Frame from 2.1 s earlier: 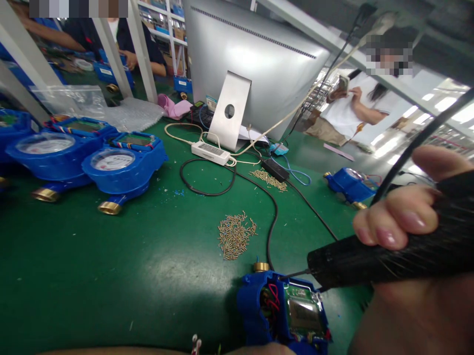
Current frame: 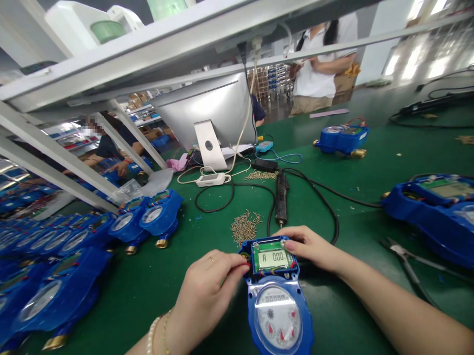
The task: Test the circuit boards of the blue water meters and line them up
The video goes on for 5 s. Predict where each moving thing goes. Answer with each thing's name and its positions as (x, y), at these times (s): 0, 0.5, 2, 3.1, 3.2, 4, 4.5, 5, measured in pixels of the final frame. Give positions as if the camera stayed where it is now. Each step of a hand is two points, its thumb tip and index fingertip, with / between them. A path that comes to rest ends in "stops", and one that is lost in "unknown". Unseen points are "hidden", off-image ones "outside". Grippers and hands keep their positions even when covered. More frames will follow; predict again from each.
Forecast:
left hand: (242, 266)/(246, 262) (238, 275)/(251, 270) (240, 271)/(248, 270) (246, 273)/(250, 278) (247, 273)/(246, 277) (251, 274)/(250, 282) (250, 271)/(259, 221) (254, 279)/(268, 249)

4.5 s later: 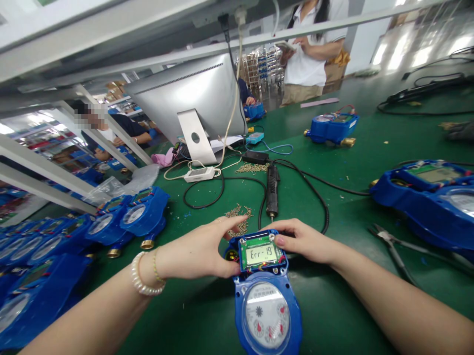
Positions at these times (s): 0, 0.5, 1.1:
left hand: (239, 269)/(248, 216) (242, 276)/(258, 243) (246, 278)/(259, 241)

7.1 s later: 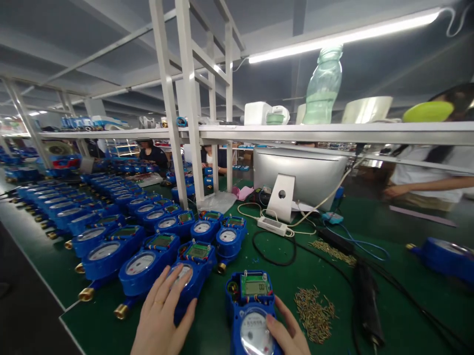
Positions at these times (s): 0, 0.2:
blue water meter with exposed circuit board: (253, 316) (262, 285)
left hand: (193, 298)/(192, 273) (229, 297)/(233, 277)
right hand: (271, 303)/(273, 294) (275, 274)/(272, 273)

